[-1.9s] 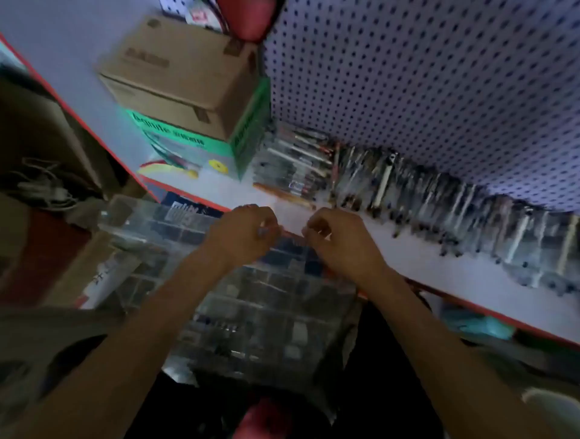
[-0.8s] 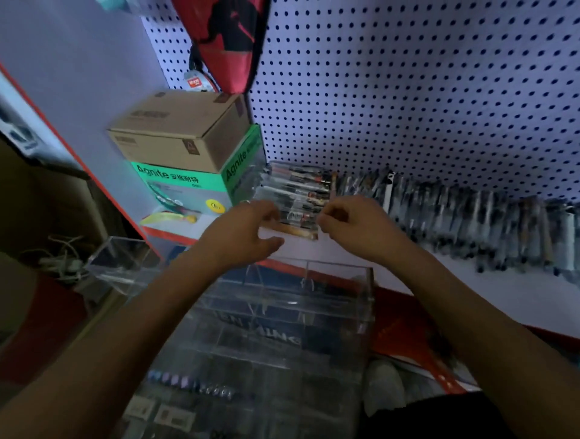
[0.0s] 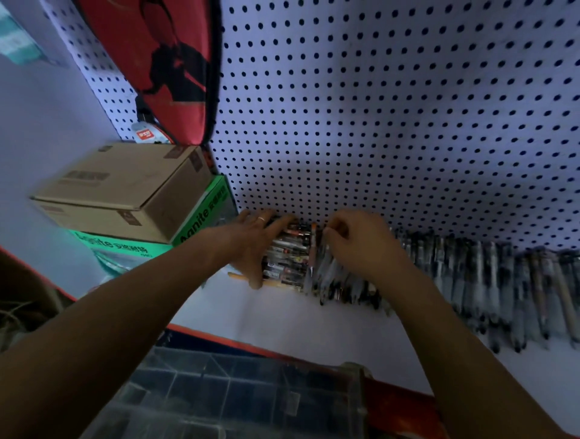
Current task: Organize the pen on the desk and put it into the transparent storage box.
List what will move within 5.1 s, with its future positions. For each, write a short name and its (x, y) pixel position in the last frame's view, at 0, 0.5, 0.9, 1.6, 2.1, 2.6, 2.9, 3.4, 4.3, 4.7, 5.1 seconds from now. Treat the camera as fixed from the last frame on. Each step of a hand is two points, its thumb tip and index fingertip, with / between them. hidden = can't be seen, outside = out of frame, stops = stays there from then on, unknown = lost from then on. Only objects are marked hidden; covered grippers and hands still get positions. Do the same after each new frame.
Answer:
bunch of mixed pens with an orange pen: (283, 256) (277, 251) (283, 257) (282, 257) (277, 264) (255, 241) (258, 238) (255, 241) (256, 244) (258, 242) (260, 240)
left hand: (259, 286)/(295, 214) (266, 284)/(287, 226) (267, 294)/(286, 233) (269, 287)/(289, 231) (279, 293)/(275, 240) (277, 251)/(234, 223) (286, 246)/(248, 201) (280, 255)/(248, 216) (252, 299)/(276, 245) (229, 282)/(271, 244) (256, 281)/(274, 245)
right hand: (325, 225)/(327, 234) (317, 256)/(310, 235) (324, 260)/(320, 255) (325, 261)/(320, 256) (323, 259)/(320, 257) (319, 266)/(317, 267) (318, 266)/(312, 263) (300, 269)/(302, 250) (273, 304)/(287, 244) (276, 296)/(285, 246) (272, 289)/(286, 249)

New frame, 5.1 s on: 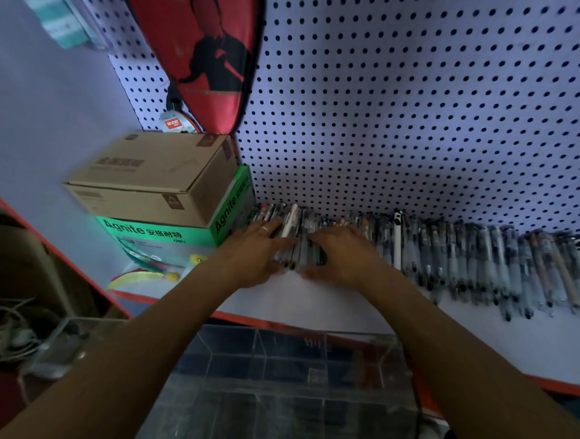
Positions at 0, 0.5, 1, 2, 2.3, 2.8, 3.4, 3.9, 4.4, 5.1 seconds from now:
handful of clear gel pens: hidden outside outside outside outside outside outside outside outside (370, 230)
left hand: (282, 265)/(298, 232) (371, 252)/(375, 239) (568, 284)/(554, 268) outside outside outside outside outside outside (323, 252)/(315, 231)
right hand: (299, 273)/(308, 236) (420, 248)/(413, 235) outside outside outside outside outside outside outside (351, 239)/(362, 237)

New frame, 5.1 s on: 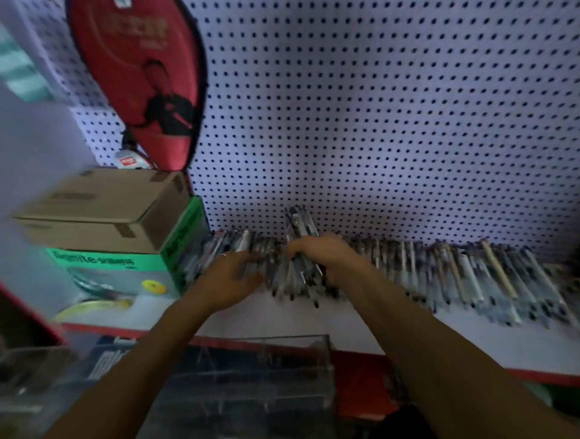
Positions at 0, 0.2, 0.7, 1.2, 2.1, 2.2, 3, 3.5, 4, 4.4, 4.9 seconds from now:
handful of clear gel pens: (305, 249) (286, 242) (267, 254) (271, 257) hidden hidden hidden hidden hidden hidden hidden
handful of clear and white pens: hidden hidden hidden hidden (566, 288) (566, 288) (558, 286) (546, 276) (571, 281) outside outside
left hand: (265, 270)/(260, 253) (258, 277)/(254, 255) (262, 295)/(256, 252) (271, 268)/(265, 242) (408, 280)/(406, 261) (433, 288)/(435, 263) (515, 303)/(496, 267) (514, 303)/(492, 266) (513, 304)/(492, 264) (507, 304)/(493, 263) (474, 265)/(462, 235)
right hand: (288, 257)/(298, 255) (262, 248)/(273, 245) (262, 250)/(275, 245) (303, 246)/(305, 242) (441, 257)/(444, 265) (464, 259)/(469, 274) (517, 258)/(535, 265) (507, 266)/(524, 271) (529, 276)/(536, 277) (552, 280)/(555, 283) (539, 259)/(538, 262)

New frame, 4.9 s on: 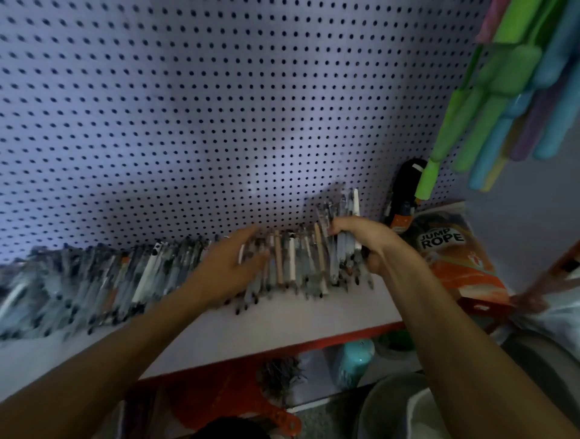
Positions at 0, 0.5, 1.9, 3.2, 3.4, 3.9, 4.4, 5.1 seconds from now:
handful of clear and white pens: (349, 237) (86, 273) outside (6, 290) (3, 294) (10, 291) hidden hidden
left hand: (267, 250)/(262, 222) (43, 297)/(57, 282) outside (16, 317)/(35, 286) (26, 339)/(43, 285) (40, 326)/(52, 294) (68, 294)/(76, 268) (299, 295)/(298, 257)
right hand: (325, 232)/(328, 234) (84, 266)/(88, 268) (21, 272)/(46, 279) (33, 349)/(76, 264) (52, 324)/(67, 256) (60, 328)/(63, 259) (124, 280)/(113, 258) (355, 253)/(355, 265)

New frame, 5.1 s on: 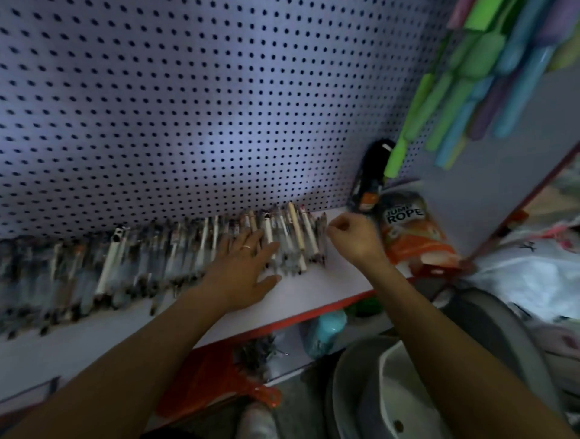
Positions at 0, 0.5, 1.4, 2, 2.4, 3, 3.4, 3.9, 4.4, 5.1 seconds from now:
large pile of gel pens: (136, 262) (136, 262) (99, 269) (68, 276) (63, 275) (55, 273) (30, 277) (25, 280) outside outside
left hand: (280, 273)/(276, 237) (281, 273)/(276, 239) (213, 262)/(197, 223) (160, 247)/(113, 223) (131, 247)/(86, 226) (88, 254)/(59, 229) (49, 238)/(31, 217) (6, 241)/outside outside outside
right hand: (331, 229)/(333, 241) (351, 238)/(356, 224) (213, 225)/(258, 212) (178, 233)/(236, 213) (154, 232)/(210, 223) (118, 230)/(192, 219) (56, 229)/(129, 232) (39, 224)/(144, 223) outside/(95, 219) outside/(62, 212)

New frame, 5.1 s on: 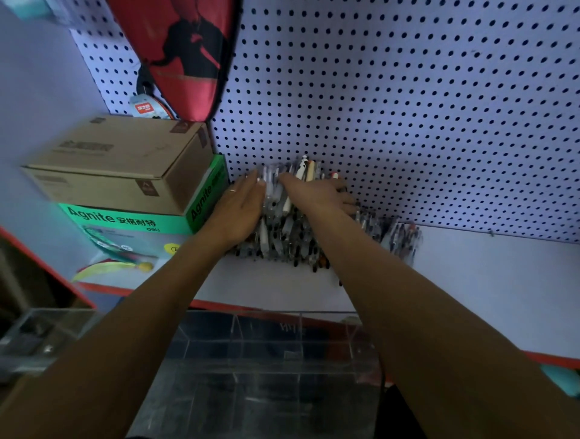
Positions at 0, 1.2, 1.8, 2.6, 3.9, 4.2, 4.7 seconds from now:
large pile of gel pens: (285, 217) (289, 220) (290, 218) (307, 218) (301, 218) (314, 224) (310, 225)
left hand: (265, 176)/(262, 167) (279, 239)/(260, 191) (267, 223)/(255, 187) (294, 271)/(292, 191) (265, 203)/(274, 192) (335, 223)/(332, 203) (379, 255)/(377, 220)
right hand: (281, 174)/(347, 182) (286, 180)/(346, 185) (288, 174)/(341, 182) (287, 241)/(311, 177) (317, 184)/(325, 186) (379, 189)/(372, 189) (414, 230)/(425, 248)

